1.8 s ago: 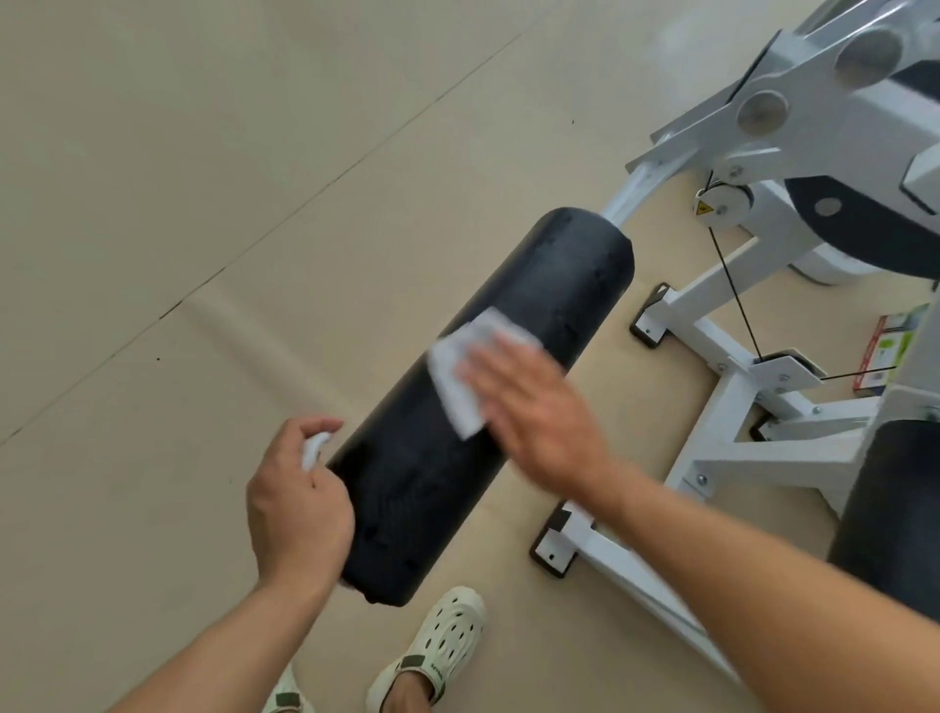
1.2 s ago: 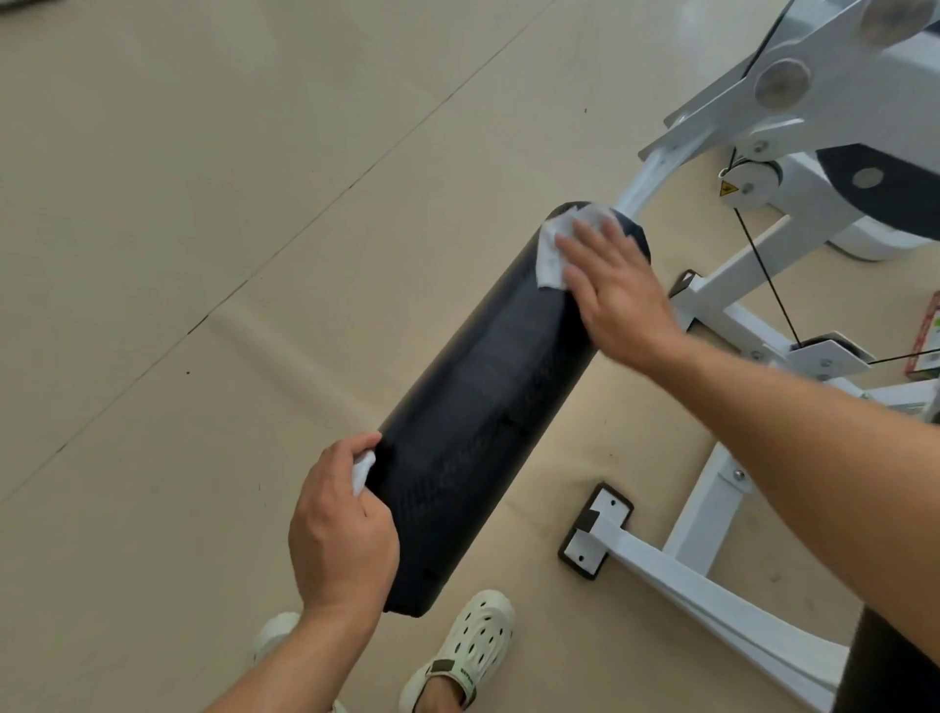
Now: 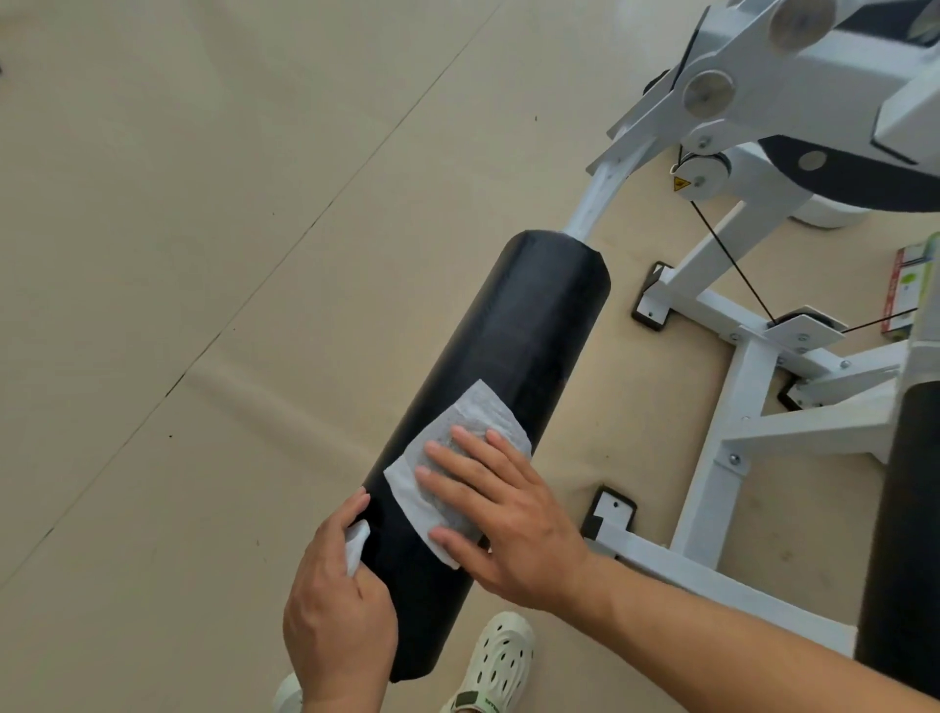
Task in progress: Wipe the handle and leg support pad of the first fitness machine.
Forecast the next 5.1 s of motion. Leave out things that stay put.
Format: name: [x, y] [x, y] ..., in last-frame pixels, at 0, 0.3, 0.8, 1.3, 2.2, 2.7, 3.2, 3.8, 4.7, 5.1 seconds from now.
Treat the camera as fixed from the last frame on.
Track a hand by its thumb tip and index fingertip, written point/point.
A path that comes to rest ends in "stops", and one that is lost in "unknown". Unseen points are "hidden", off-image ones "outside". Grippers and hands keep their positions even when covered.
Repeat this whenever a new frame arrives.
white wet wipe: [452, 463] [445, 429] [460, 421] [592, 224] [510, 280] [499, 345] [414, 501] [421, 487] [508, 348] [411, 529]
crumpled white wet wipe: [355, 544] [355, 544] [355, 544] [357, 545] [359, 542] [318, 521] [337, 520] [314, 519] [300, 536] [318, 550]
black cylindrical leg pad: [482, 441] [478, 446] [477, 444] [473, 441] [470, 445] [466, 448] [471, 439] [467, 440] stops
left hand: [352, 574]/[371, 501] [351, 573]/[374, 501] [351, 576]/[373, 502] [350, 576]/[373, 503] [348, 573]/[364, 500] [307, 553]/[344, 495] [325, 542]/[360, 487] [300, 542]/[347, 503] [290, 561]/[332, 523] [311, 568]/[343, 522]
right hand: [433, 518]/[423, 466] [466, 408]/[456, 364] [437, 448]/[424, 414] [637, 185]/[629, 164] [513, 263]/[503, 270] [504, 330]/[495, 315] [414, 560]/[384, 534] [412, 550]/[387, 520] [477, 373]/[466, 337] [391, 620]/[357, 590]

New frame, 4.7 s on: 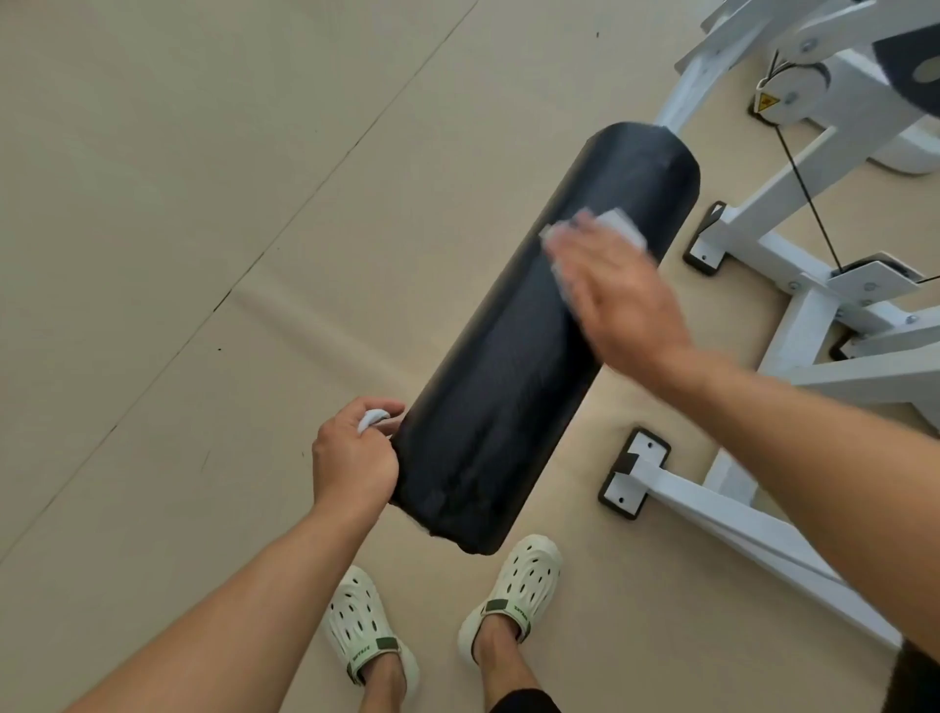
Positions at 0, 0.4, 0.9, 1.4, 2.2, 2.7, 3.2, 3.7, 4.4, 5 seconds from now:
white wet wipe: [599, 238] [492, 412] [603, 229] [599, 153] [504, 327] [551, 278] [531, 269] [556, 208] [644, 160] [555, 282]
crumpled white wet wipe: [373, 420] [397, 427] [385, 403] [407, 414] [373, 407] [354, 430] [323, 448] [416, 392] [429, 408] [395, 426]
left hand: [364, 443]/[403, 412] [390, 444]/[422, 404] [378, 431]/[418, 389] [399, 441]/[424, 383] [376, 429]/[404, 397] [354, 465]/[374, 411] [324, 461]/[330, 420] [406, 415]/[440, 366] [412, 430]/[456, 375] [385, 446]/[424, 403]
right hand: [564, 263]/[552, 228] [473, 491]/[439, 463] [568, 266]/[552, 236] [611, 123]/[593, 155] [479, 392]/[456, 374] [510, 320]/[490, 290] [471, 314]/[466, 318] [577, 224]/[556, 202] [654, 152]/[636, 114] [575, 272]/[548, 246]

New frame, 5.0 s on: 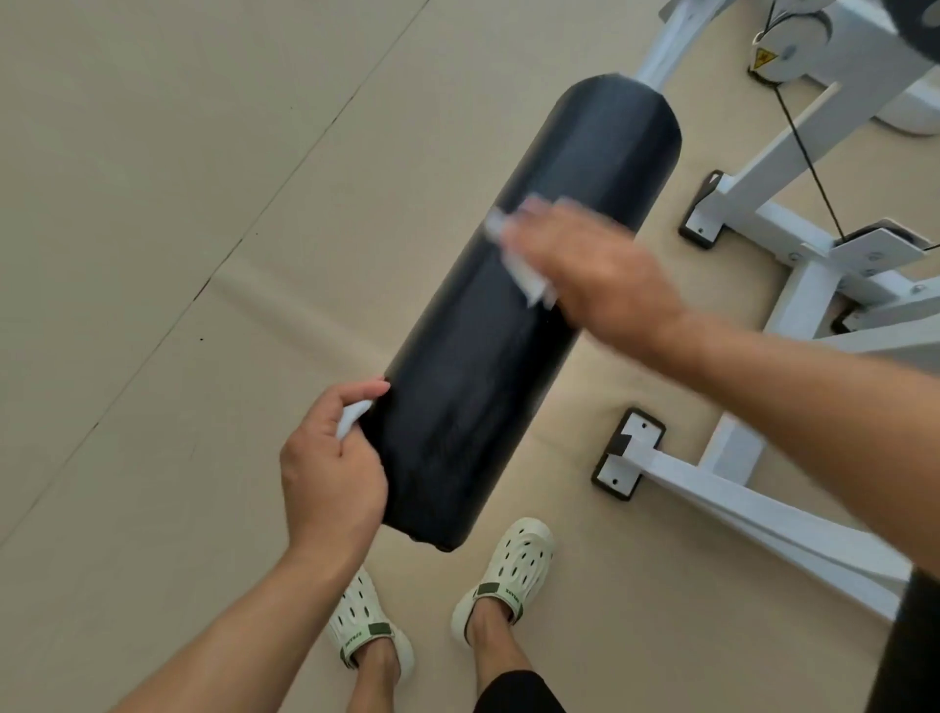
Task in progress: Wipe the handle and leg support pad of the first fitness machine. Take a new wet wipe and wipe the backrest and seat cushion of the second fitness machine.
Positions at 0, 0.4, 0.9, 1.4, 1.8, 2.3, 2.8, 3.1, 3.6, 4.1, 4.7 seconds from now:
white wet wipe: [521, 257] [502, 272] [482, 352] [276, 657] hidden hidden hidden hidden hidden hidden hidden
crumpled white wet wipe: [352, 416] [346, 402] [195, 546] outside hidden hidden hidden hidden hidden hidden hidden
black cylindrical leg pad: [517, 312] [510, 317] [494, 339] stops
left hand: [344, 438]/[383, 391] [337, 430]/[379, 388] [181, 586]/[235, 526] [120, 695]/[127, 677] unknown
right hand: [542, 246]/[513, 218] [534, 296]/[516, 283] [530, 353]/[511, 324] [335, 631]/[297, 632] unknown

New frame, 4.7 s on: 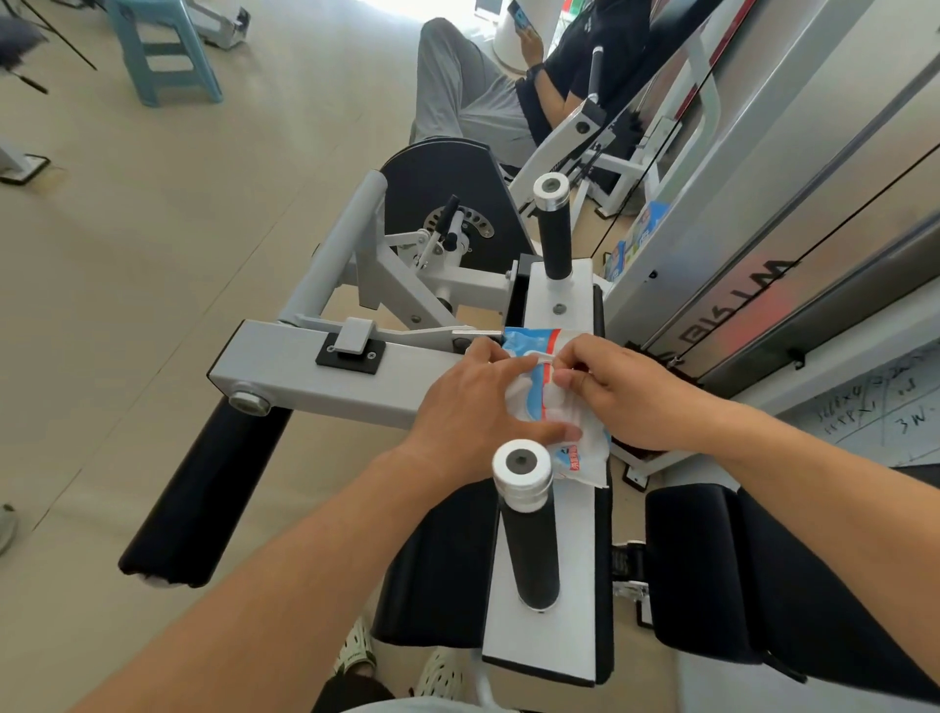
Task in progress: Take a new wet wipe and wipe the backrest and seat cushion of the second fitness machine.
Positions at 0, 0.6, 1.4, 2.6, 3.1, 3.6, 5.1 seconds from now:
crumpled white wet wipe: [519, 394] [518, 398] [518, 397] [309, 436] outside outside hidden
fresh white wet wipe: hidden hidden hidden [307, 289] outside outside hidden
left hand: [579, 428]/[536, 342] [575, 438]/[534, 347] [569, 434]/[533, 350] [246, 323]/[314, 325] outside outside unknown
right hand: [553, 374]/[554, 384] [543, 383]/[553, 386] [548, 382]/[550, 380] [205, 75]/[234, 95] outside outside unknown

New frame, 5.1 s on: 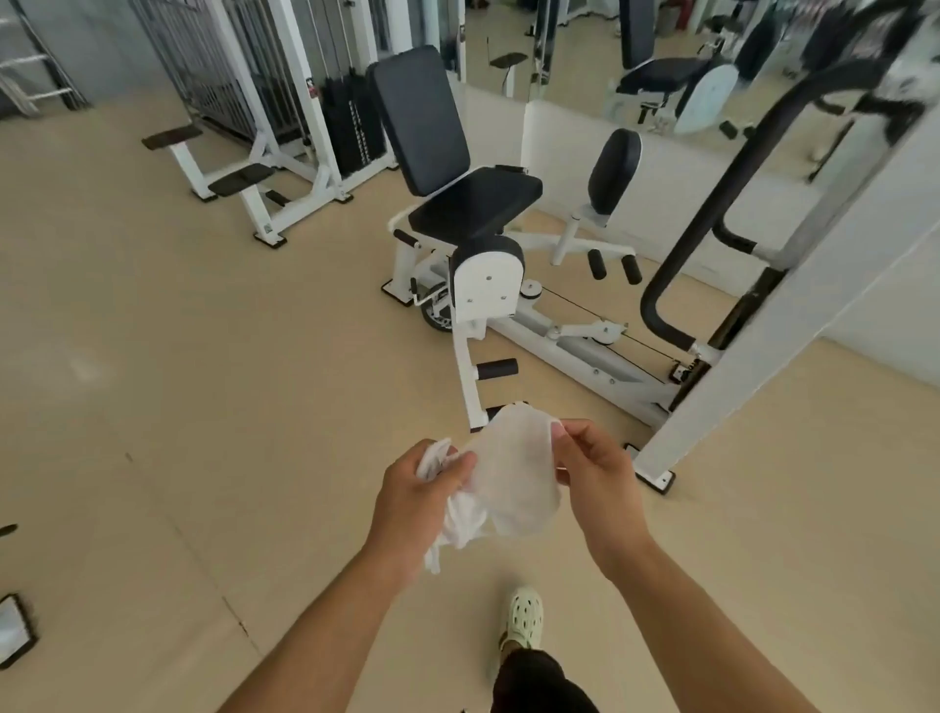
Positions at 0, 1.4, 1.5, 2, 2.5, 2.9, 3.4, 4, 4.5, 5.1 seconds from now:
crumpled white wet wipe: [448, 507] [364, 133] [365, 108] [376, 32] [382, 55] [367, 68] [356, 67] [412, 47] [421, 44] [421, 44]
fresh white wet wipe: [515, 470] [408, 152] [425, 134] [406, 68] [416, 60] [396, 56] [379, 63] [398, 76] [421, 85] [406, 83]
left hand: [478, 457]/[463, 476] [379, 127]/[372, 133] [377, 99]/[371, 107] [386, 32]/[383, 37] [382, 58]/[389, 50] [373, 69]/[371, 62] [361, 69]/[360, 62] [407, 49]/[418, 40] [414, 44]/[427, 40] [415, 45]/[427, 42]
right hand: [555, 428]/[540, 443] [414, 144]/[411, 148] [428, 128]/[431, 131] [405, 66]/[412, 67] [412, 57]/[425, 59] [388, 57]/[388, 58] [367, 66]/[366, 69] [395, 75]/[410, 74] [418, 83]/[432, 83] [403, 83]/[418, 80]

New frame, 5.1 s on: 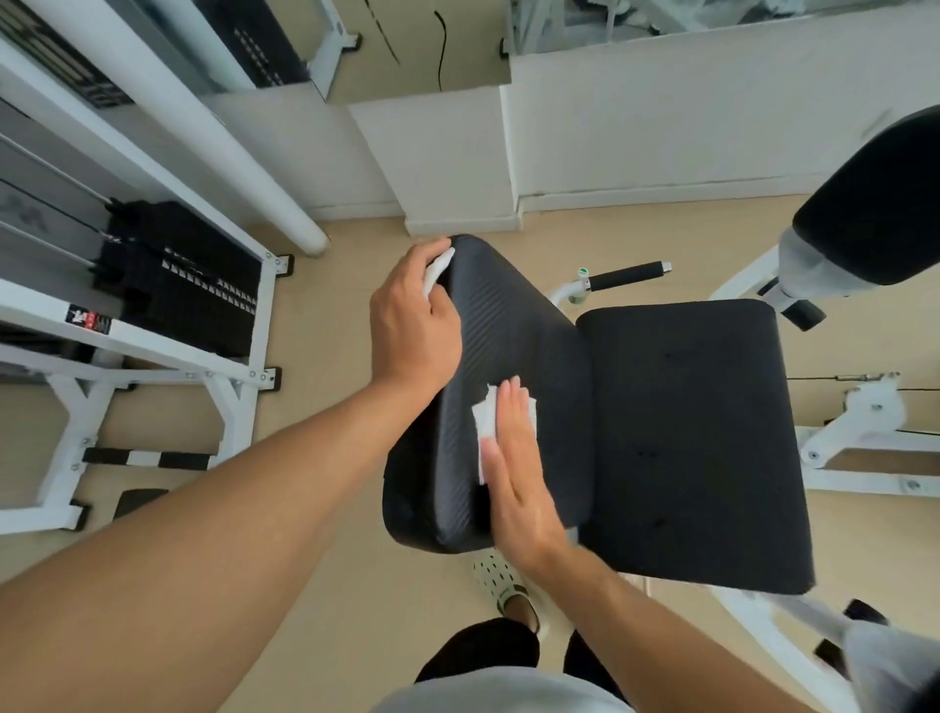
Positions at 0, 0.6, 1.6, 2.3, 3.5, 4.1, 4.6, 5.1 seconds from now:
crumpled white wet wipe: [438, 271] [465, 272] [480, 247] [483, 239] [529, 266] [538, 275] [503, 415] [509, 416]
fresh white wet wipe: [496, 426] [514, 433] [568, 383] [547, 294] [573, 329] [499, 478] [503, 503] [555, 502]
left hand: [425, 290]/[444, 245] [443, 291]/[472, 260] [460, 257]/[483, 242] [467, 246]/[484, 235] [509, 262]/[513, 271] [514, 272]/[534, 283] [473, 416]/[512, 399] [492, 414]/[512, 402]
right hand: [494, 439]/[511, 387] [513, 442]/[531, 403] [560, 381]/[574, 363] [543, 286]/[548, 276] [566, 335]/[566, 320] [486, 511]/[497, 449] [490, 532]/[502, 475] [558, 523]/[572, 488]

